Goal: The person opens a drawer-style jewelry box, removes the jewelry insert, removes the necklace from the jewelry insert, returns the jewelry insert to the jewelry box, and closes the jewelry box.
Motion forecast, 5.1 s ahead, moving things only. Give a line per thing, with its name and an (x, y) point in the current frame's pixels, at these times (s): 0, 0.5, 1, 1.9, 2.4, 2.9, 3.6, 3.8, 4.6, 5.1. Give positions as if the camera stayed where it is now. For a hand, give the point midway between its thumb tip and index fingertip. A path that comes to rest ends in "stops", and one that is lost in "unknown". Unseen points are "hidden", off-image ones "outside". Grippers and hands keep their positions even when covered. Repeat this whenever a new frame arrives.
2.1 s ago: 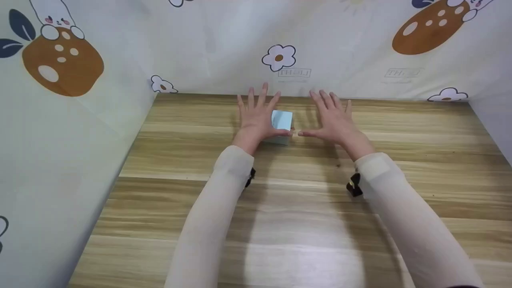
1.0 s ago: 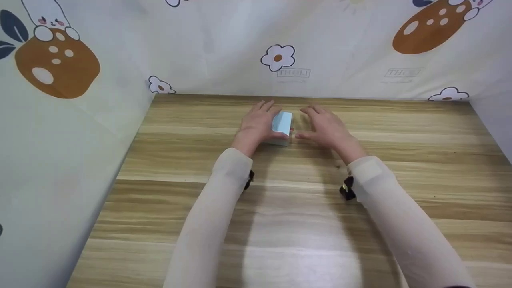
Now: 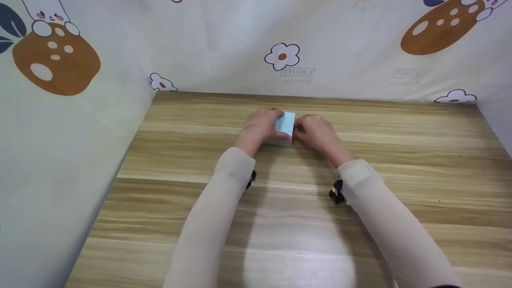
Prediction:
light blue drawer-style jewelry box: (284, 128) (284, 127) (284, 127) (285, 127) (286, 132) (288, 134) (291, 135) stops
right hand: (292, 134) (292, 132) (293, 134) (298, 135) (299, 138) (306, 141) (312, 143) (313, 144) (318, 145) (320, 146)

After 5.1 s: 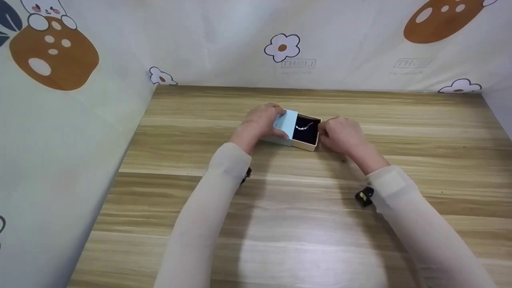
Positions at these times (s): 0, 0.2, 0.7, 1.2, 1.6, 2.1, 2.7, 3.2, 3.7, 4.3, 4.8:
right hand: (321, 138) (322, 139) (324, 140) (325, 141) (326, 141) (325, 141) (322, 131) (312, 128) (307, 129) (302, 133) (301, 133)

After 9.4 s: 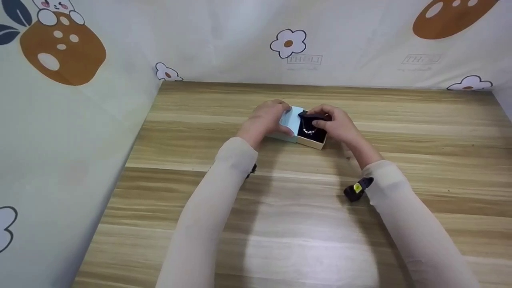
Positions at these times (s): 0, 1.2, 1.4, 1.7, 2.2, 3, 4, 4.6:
black foam jewelry insert: (312, 127) (317, 121) (319, 118) (324, 111) (324, 99) (313, 99) (304, 82) (308, 90)
silver necklace: (309, 131) (317, 122) (321, 120) (328, 113) (328, 101) (315, 102) (308, 90) (315, 94)
left hand: (288, 124) (289, 124) (291, 121) (298, 108) (299, 96) (316, 114) (304, 97) (304, 95)
right hand: (308, 120) (320, 112) (324, 108) (330, 101) (328, 85) (316, 79) (314, 87) (309, 95)

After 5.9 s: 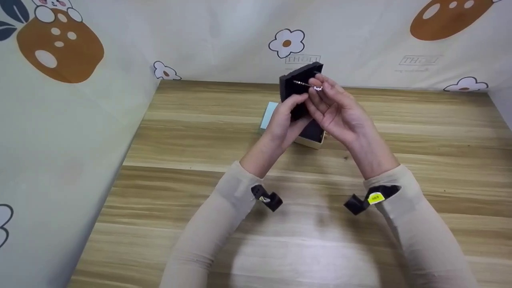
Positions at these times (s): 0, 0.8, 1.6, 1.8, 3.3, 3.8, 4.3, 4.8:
black foam jewelry insert: (299, 89) (289, 86) (282, 85) (281, 85) (276, 95) (273, 95) (271, 95) (268, 95)
silver necklace: (317, 88) (319, 91) (324, 93) (325, 92) (342, 87) (353, 84) (358, 81) (362, 80)
left hand: (309, 93) (295, 84) (287, 82) (284, 83) (275, 93) (272, 94) (270, 92) (267, 93)
right hand: (318, 82) (318, 85) (324, 88) (325, 88) (342, 80) (354, 77) (360, 75) (363, 73)

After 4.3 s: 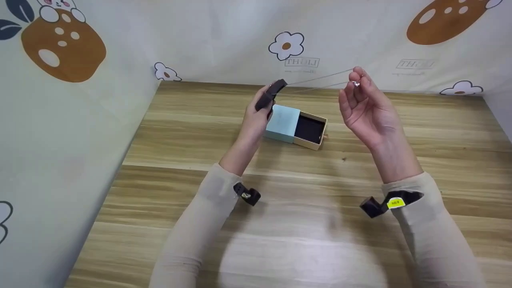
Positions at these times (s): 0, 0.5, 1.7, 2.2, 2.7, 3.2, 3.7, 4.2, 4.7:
silver necklace: (356, 83) (360, 82) (390, 73) (406, 71) (423, 65) (429, 60) (433, 60) (434, 54) (417, 79)
right hand: (358, 77) (361, 75) (390, 67) (416, 64) (444, 64) (458, 62) (472, 63) (469, 53) (445, 75)

